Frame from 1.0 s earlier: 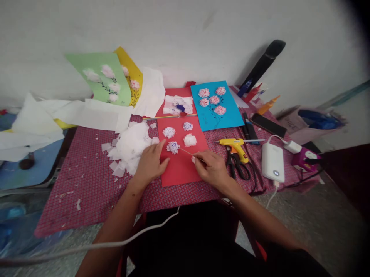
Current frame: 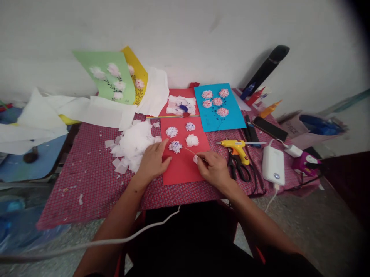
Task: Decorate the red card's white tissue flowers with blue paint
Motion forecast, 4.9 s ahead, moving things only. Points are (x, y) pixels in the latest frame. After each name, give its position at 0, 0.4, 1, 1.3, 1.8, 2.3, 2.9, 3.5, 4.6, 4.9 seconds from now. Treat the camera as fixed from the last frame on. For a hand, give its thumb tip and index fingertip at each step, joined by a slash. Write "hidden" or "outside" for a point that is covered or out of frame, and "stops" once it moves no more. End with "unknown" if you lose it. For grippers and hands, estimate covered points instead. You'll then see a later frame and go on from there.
thin wooden paint stick: (195, 154) (196, 155) (201, 159) (229, 153) (238, 154) (233, 126) (204, 107) (194, 108) stops
left hand: (169, 157)/(169, 139) (169, 157)/(169, 139) (166, 151)/(166, 138) (154, 146)/(159, 140) (175, 167)/(181, 160) (214, 213)/(221, 193) (215, 204)/(225, 190) stops
right hand: (198, 159)/(195, 157) (200, 160)/(196, 159) (212, 166)/(209, 164) (240, 160)/(238, 157) (244, 163)/(244, 156) (241, 135)/(239, 129) (211, 111)/(209, 110) (200, 108)/(197, 112) (202, 111)/(200, 113) (201, 111)/(199, 112)

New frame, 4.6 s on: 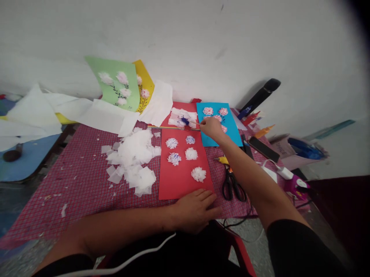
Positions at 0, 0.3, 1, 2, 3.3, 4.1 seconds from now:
thin wooden paint stick: (197, 123) (196, 122) (212, 140) (208, 158) stops
right hand: (203, 126)/(200, 128) (202, 126)/(200, 127) (220, 146)/(217, 145) (218, 162)/(213, 162) stops

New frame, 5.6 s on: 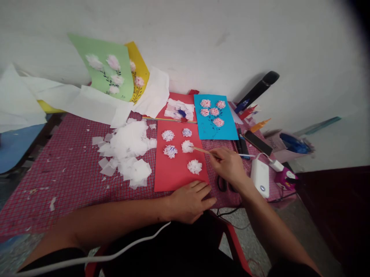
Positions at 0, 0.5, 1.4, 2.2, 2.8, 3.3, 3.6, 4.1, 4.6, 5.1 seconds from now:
right hand: (212, 155)/(209, 156) (211, 154)/(209, 155) (213, 155)/(210, 155) (214, 155)/(210, 156) (215, 154)/(211, 154) (216, 154)/(212, 154) (215, 154)/(211, 154) (215, 156)/(211, 156) (215, 153)/(211, 153) (217, 151)/(212, 148)

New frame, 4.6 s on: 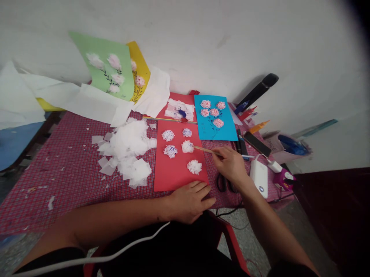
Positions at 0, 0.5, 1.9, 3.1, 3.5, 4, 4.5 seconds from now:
thin wooden paint stick: (205, 150) (208, 148) (206, 147) (196, 117) (192, 114) (197, 114) (204, 142)
right hand: (215, 153)/(211, 153) (217, 151)/(212, 149) (214, 150)/(211, 150) (203, 119)/(201, 119) (200, 117)/(198, 119) (207, 117)/(203, 117) (213, 145)/(210, 144)

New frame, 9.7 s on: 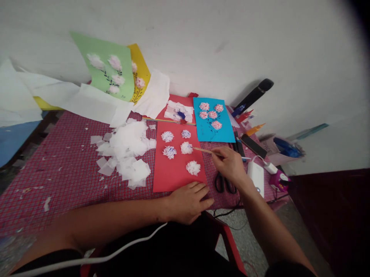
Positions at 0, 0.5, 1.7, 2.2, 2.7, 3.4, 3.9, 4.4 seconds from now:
thin wooden paint stick: (205, 151) (203, 151) (206, 150) (205, 150) (203, 150) (203, 148) (207, 139) (191, 116)
right hand: (214, 154)/(210, 154) (213, 154)/(209, 154) (214, 153)/(210, 152) (214, 154)/(210, 153) (214, 155)/(210, 154) (213, 153)/(209, 152) (215, 143)/(211, 141) (198, 119)/(195, 120)

